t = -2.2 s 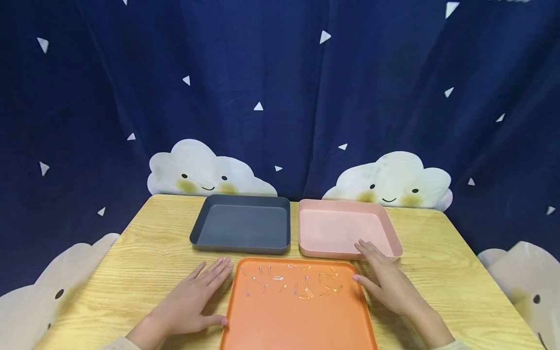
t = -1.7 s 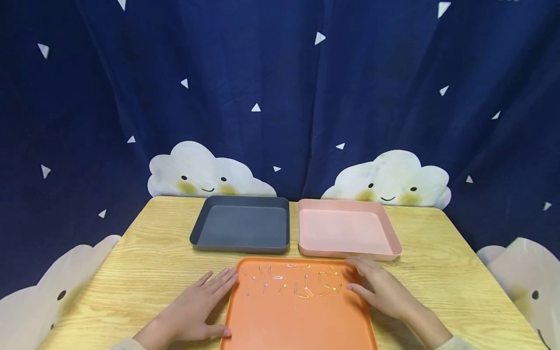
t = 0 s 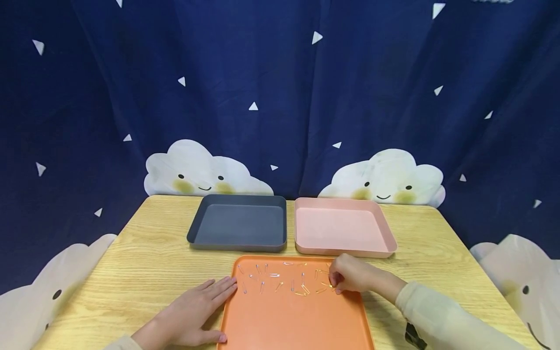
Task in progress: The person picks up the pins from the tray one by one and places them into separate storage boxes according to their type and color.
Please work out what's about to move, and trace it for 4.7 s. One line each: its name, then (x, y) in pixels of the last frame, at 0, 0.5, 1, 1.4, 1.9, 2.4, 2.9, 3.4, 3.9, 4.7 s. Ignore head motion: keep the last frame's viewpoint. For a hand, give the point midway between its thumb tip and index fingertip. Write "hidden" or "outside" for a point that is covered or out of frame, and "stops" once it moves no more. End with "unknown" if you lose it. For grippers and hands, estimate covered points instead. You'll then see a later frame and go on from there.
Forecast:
small gold pin: (335, 288) (334, 287) (331, 281) (327, 278) (327, 272) (332, 252) (333, 233) (339, 224) (333, 221) (332, 225)
right hand: (339, 290) (341, 288) (335, 278) (331, 278) (330, 266) (331, 244) (335, 228) (342, 222) (339, 221) (337, 223)

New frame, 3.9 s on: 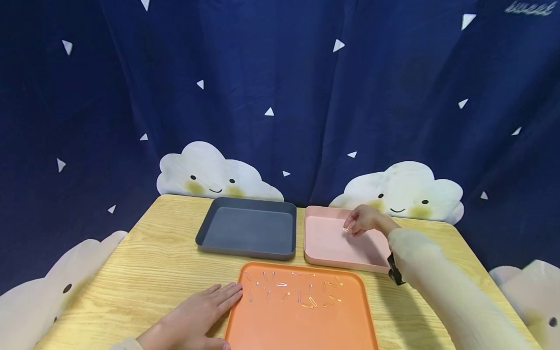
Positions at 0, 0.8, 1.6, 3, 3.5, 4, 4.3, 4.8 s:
right hand: (351, 231) (349, 234) (340, 256) (339, 299) (343, 300) (341, 300) (336, 298) (330, 290)

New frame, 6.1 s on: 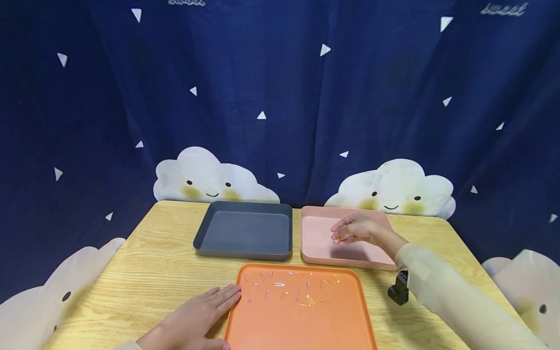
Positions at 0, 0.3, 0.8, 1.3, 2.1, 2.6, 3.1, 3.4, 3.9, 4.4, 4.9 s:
small gold pin: (336, 240) (337, 233) (339, 222) (337, 222) (334, 229) stops
right hand: (336, 234) (336, 228) (338, 216) (339, 217) (340, 227) (339, 222) (330, 253) (329, 283) (325, 304) stops

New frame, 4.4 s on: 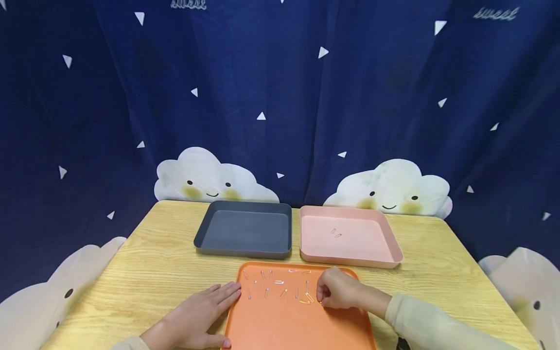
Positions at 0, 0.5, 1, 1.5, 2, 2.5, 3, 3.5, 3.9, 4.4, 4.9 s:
small gold pin: (322, 301) (321, 300) (318, 296) (316, 291) (321, 275) (330, 255) (337, 244) (346, 237) (351, 230) (348, 228) (344, 232)
right hand: (326, 300) (325, 300) (319, 295) (317, 287) (322, 272) (332, 253) (338, 241) (348, 236) (353, 228) (352, 226) (348, 227)

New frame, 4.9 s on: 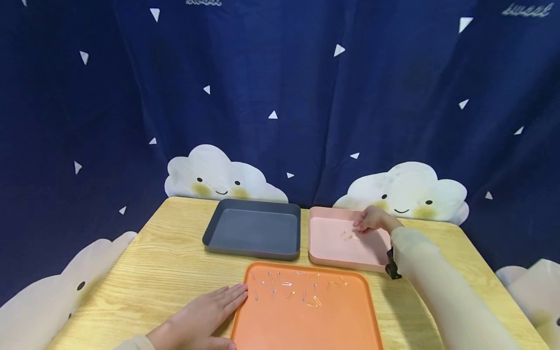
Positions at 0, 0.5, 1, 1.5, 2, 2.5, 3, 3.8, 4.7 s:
small gold pin: (344, 282) (344, 282) (344, 282) (344, 288) (344, 294) (346, 296) (344, 297) (335, 287) (338, 249)
right hand: (358, 230) (355, 228) (347, 250) (345, 285) (350, 299) (350, 300) (350, 299) (337, 284) (340, 245)

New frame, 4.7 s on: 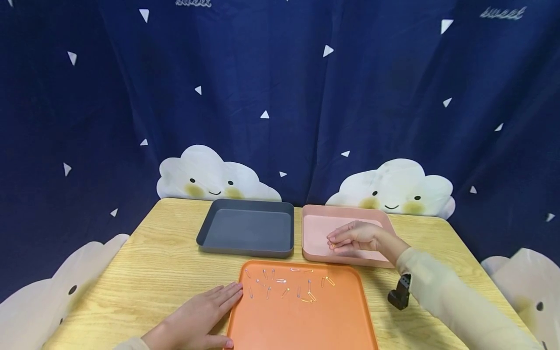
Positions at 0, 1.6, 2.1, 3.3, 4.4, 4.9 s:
small gold pin: (331, 245) (350, 225) stops
right hand: (332, 241) (357, 223) (352, 221) (331, 281) (339, 288) (338, 289)

